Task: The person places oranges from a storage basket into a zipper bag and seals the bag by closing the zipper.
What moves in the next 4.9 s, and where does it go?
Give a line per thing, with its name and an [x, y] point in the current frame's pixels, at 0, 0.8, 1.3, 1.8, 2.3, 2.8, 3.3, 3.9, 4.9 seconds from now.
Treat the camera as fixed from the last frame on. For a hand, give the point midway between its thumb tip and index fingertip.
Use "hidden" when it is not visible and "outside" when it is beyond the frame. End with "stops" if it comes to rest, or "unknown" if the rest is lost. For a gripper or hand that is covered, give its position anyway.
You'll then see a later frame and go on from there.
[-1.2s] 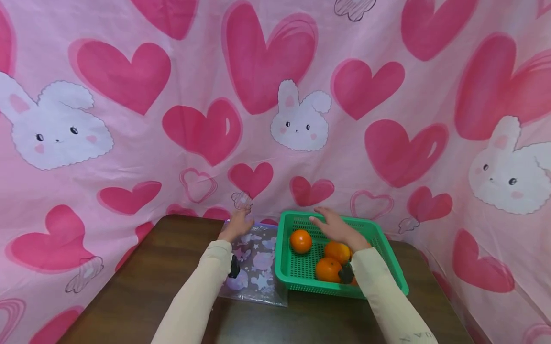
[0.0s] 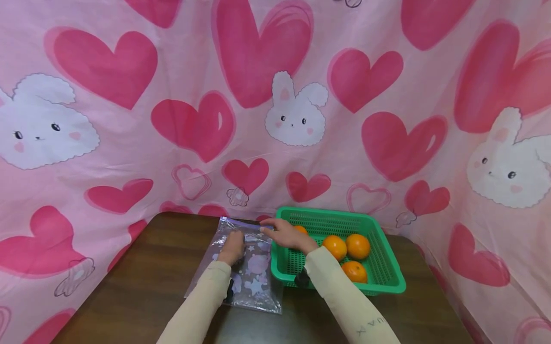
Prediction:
clear zipper bag with purple seal: [240, 265] [228, 270] [206, 260] [217, 262] [226, 252] [237, 252] [237, 247] [238, 244] [243, 246]
left hand: [241, 248] [221, 241] [208, 231] [217, 233] [227, 224] [245, 218] [237, 219] [237, 215] [224, 214]
right hand: [259, 230] [259, 226] [251, 229] [249, 228] [252, 222] [250, 224] [252, 226] [261, 230] [282, 229]

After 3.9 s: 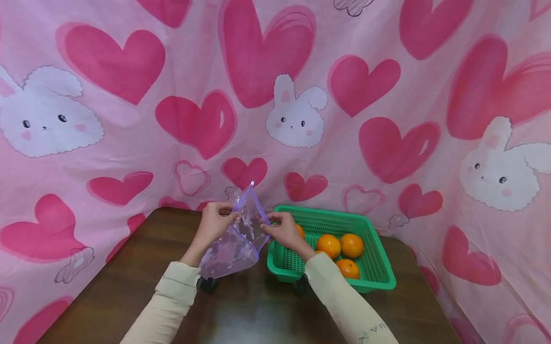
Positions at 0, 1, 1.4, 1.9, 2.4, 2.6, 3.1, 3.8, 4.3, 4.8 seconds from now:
clear zipper bag with purple seal: [236, 240] [241, 242] [242, 240] stops
left hand: [237, 212] [223, 211] [231, 210] [244, 211] stops
right hand: [259, 226] [279, 226] [280, 225] [277, 225] [273, 224] [276, 223] [286, 225] [289, 232] stops

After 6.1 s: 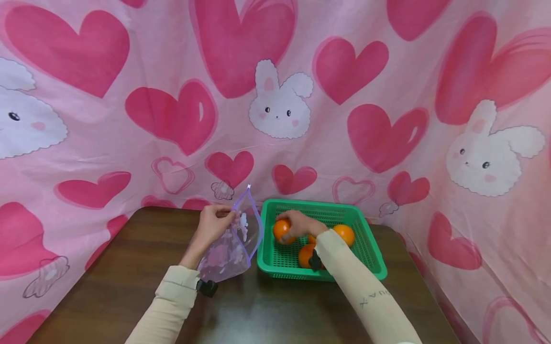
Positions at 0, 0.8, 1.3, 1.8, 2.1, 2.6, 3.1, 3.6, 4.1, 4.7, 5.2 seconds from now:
orange: [283, 230] [284, 222] [283, 216] [281, 209] [278, 208] [268, 214] [261, 220] [261, 223] [261, 226] [258, 226] [226, 254]
right hand: [278, 232] [278, 224] [277, 217] [275, 210] [272, 208] [263, 213] [256, 220] [255, 225] stops

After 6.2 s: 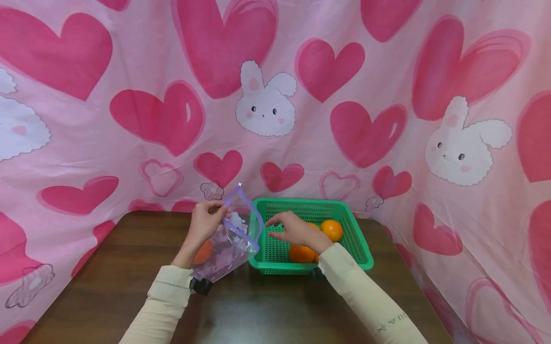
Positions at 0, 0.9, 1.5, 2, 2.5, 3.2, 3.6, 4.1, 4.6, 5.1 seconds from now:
orange: [301, 253] [301, 253] [301, 252] [300, 252] [299, 252] [299, 250] [299, 249] [299, 243] stops
right hand: [266, 233] [288, 248] [295, 252] [296, 254] [295, 256] [296, 254] [295, 252] [295, 247] [296, 244] [294, 242]

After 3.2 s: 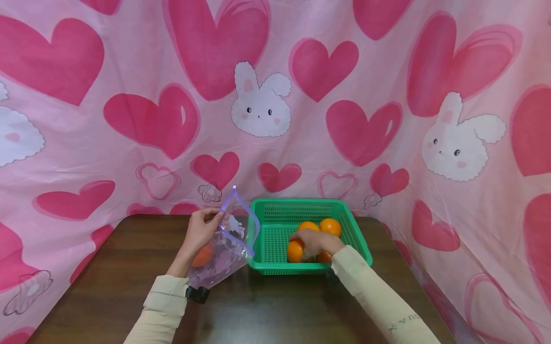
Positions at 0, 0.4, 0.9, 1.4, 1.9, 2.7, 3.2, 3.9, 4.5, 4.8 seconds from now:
orange: [201, 255] [201, 256] [201, 255] [201, 256] [201, 255] [202, 255] [202, 255] [196, 253] [191, 251] [191, 252]
orange: [297, 250] [297, 249] [296, 242] [297, 240] [296, 238] [290, 231] [281, 223] [274, 223] [265, 227] [260, 229]
right hand: [295, 254] [293, 252] [293, 247] [294, 244] [292, 242] [285, 234] [277, 226] [269, 226] [261, 230] [257, 231]

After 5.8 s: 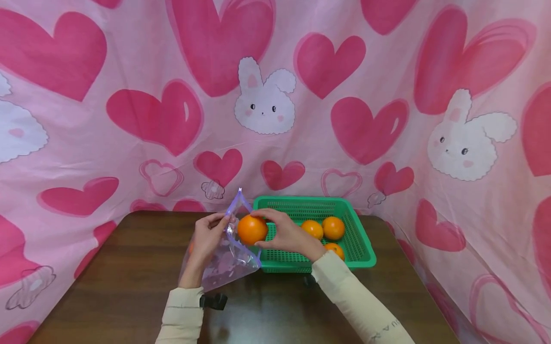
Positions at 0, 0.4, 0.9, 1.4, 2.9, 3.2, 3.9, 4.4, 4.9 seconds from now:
orange: [252, 230] [250, 229] [248, 230] [245, 232] [208, 268] stops
right hand: [251, 233] [249, 232] [245, 234] [243, 236] [253, 229] [260, 225] [281, 222] [294, 224] [300, 229]

